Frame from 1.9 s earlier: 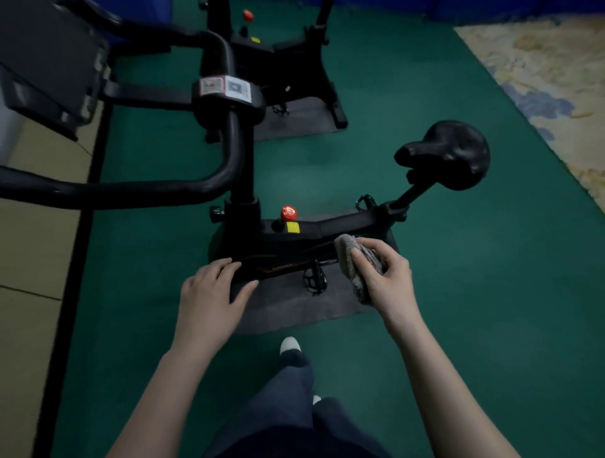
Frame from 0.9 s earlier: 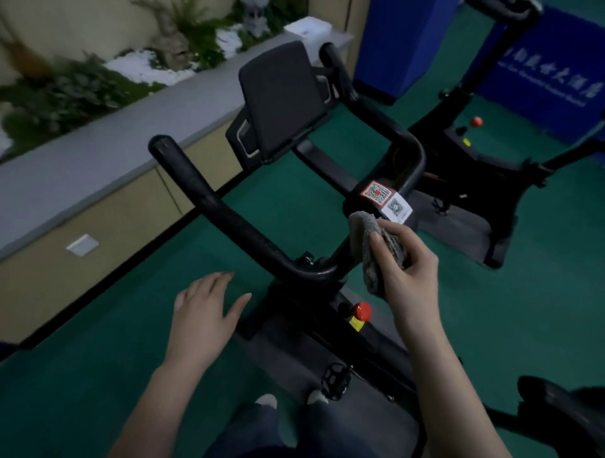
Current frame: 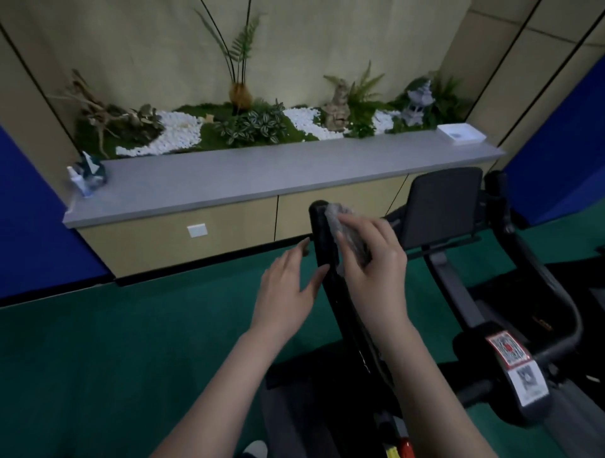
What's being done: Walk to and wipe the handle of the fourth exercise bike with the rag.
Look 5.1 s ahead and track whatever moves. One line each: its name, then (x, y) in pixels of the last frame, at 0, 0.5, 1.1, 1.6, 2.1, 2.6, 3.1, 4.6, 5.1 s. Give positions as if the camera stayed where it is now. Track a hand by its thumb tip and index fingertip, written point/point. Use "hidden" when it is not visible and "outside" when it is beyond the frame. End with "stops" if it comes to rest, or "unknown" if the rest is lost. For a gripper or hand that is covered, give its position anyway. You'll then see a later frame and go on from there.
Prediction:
gray cleaning rag: (344, 233) (304, 208) (332, 215) (333, 217) (321, 210) (300, 228) (299, 252) (334, 243) (336, 258)
left hand: (328, 267)/(308, 237) (330, 254)/(317, 225) (331, 264)/(314, 228) (329, 264)/(317, 231) (329, 264)/(321, 250) (335, 276)/(322, 265) (335, 275)/(321, 266) (338, 281)/(321, 267) (319, 279)/(321, 266)
right hand: (343, 236)/(339, 219) (303, 197)/(298, 207) (332, 208)/(326, 201) (330, 219)/(333, 207) (325, 226)/(320, 214) (305, 242)/(305, 240) (307, 264)/(308, 259) (333, 222)/(322, 228) (339, 231)/(326, 245)

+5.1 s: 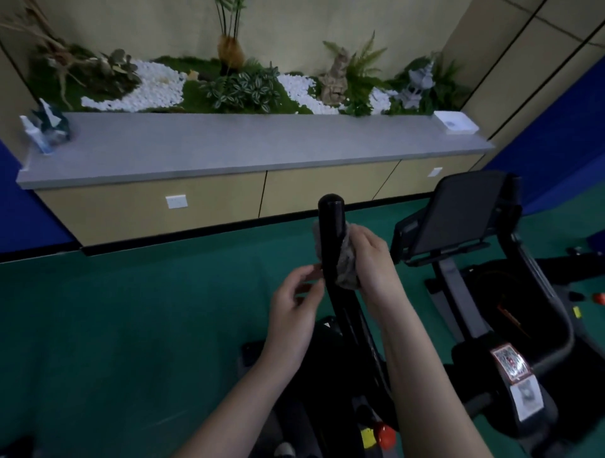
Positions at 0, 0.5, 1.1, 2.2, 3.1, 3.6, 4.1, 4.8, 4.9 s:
gray cleaning rag: (343, 257) (368, 277) (351, 287) (366, 314) (375, 332) (372, 326) (360, 360) (316, 314) (321, 328)
left hand: (324, 279)/(327, 266) (328, 253)/(331, 248) (335, 259)/(330, 252) (332, 272)/(325, 252) (369, 281)/(348, 276) (367, 280)/(347, 276) (358, 281)/(348, 278) (342, 271)/(352, 274) (342, 269)/(352, 273)
right hand: (348, 228)/(332, 241) (368, 259)/(373, 261) (343, 298)/(345, 291) (359, 285)/(348, 290) (375, 319)/(373, 320) (369, 326)/(373, 323) (357, 364)/(376, 358) (323, 295)/(326, 312) (331, 312)/(332, 330)

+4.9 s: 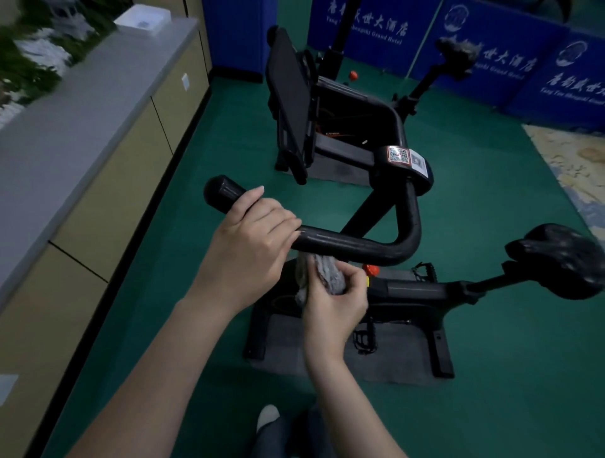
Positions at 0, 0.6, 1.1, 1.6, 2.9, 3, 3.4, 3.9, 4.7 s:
gray cleaning rag: (321, 275) (359, 283) (376, 286) (388, 249) (384, 234) (387, 233) (406, 228) (422, 217) (427, 220)
left hand: (289, 225)/(292, 218) (292, 222)/(292, 222) (344, 244)/(332, 230) (345, 246)/(334, 230) (344, 247)/(333, 232) (345, 247)/(333, 233) (376, 248)/(358, 235) (390, 248)/(369, 242) (391, 245)/(372, 241)
right hand: (313, 258)/(328, 265) (351, 268)/(369, 280) (366, 271)/(383, 283) (379, 256)/(395, 238) (385, 231)/(379, 230) (391, 235)/(386, 229) (411, 236)/(409, 225) (427, 217)/(425, 209) (428, 222)/(436, 211)

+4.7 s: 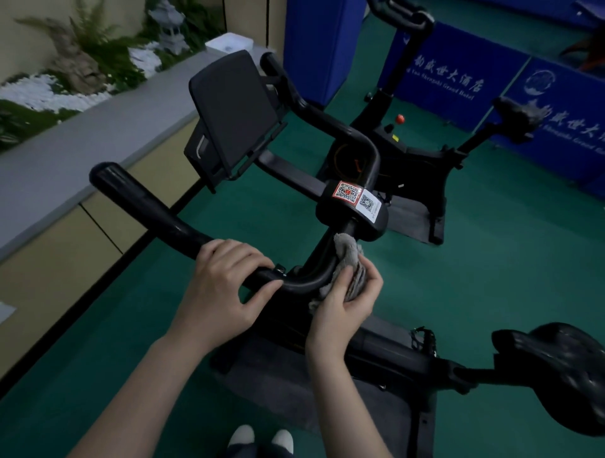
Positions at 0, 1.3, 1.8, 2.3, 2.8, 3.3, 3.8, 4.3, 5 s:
gray cleaning rag: (346, 266) (322, 234) (311, 248) (311, 253) (369, 270) (342, 272) (346, 272) (327, 304) (282, 344)
left hand: (280, 279)/(271, 270) (304, 278)/(283, 273) (308, 279)/(285, 273) (307, 285)/(280, 269) (303, 284)/(281, 273) (303, 284)/(282, 275) (302, 283)/(281, 274) (302, 285)/(281, 273) (269, 300)/(267, 284)
right hand: (349, 269)/(357, 258) (315, 229)/(315, 232) (310, 250)/(302, 255) (310, 257)/(297, 261) (375, 262)/(370, 257) (344, 251)/(348, 250) (345, 251)/(351, 248) (330, 282)/(336, 279) (284, 329)/(288, 328)

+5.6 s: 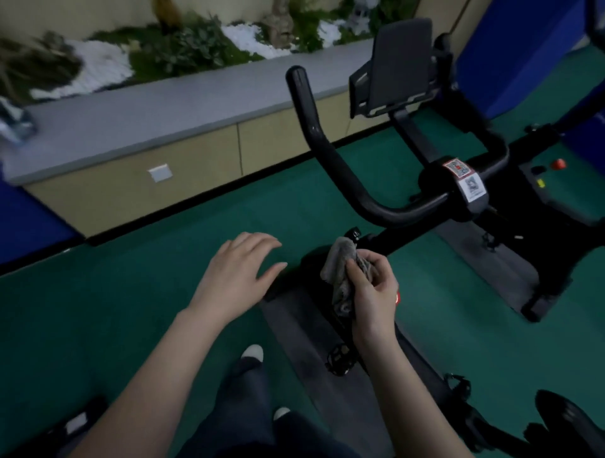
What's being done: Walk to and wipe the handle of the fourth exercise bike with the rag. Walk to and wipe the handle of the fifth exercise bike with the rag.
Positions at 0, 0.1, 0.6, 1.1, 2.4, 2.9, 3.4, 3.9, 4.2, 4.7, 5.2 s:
gray cleaning rag: (343, 273) (340, 280) (210, 359) outside hidden hidden hidden hidden hidden hidden hidden
left hand: (285, 263)/(281, 242) (276, 286)/(268, 263) (125, 436)/(100, 419) outside unknown
right hand: (347, 260)/(352, 255) (341, 266)/(344, 260) (206, 344)/(202, 344) outside unknown

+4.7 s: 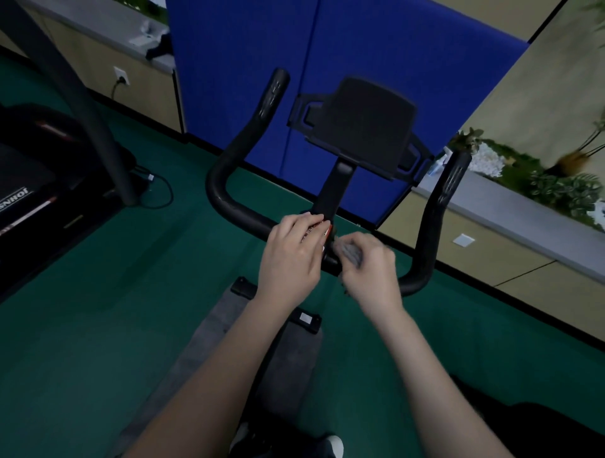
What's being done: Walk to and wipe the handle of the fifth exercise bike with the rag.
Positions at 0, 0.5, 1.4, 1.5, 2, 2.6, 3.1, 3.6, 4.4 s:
gray cleaning rag: (348, 254) (339, 262) (336, 300) (324, 294) (332, 299) (357, 309) (420, 323) (385, 262) (352, 250)
right hand: (344, 252)/(335, 248) (340, 271)/(332, 252) (327, 287)/(335, 286) (316, 279)/(320, 279) (327, 282)/(335, 286) (357, 290)/(363, 301) (420, 304)/(430, 316) (381, 263)/(378, 255) (353, 256)/(343, 245)

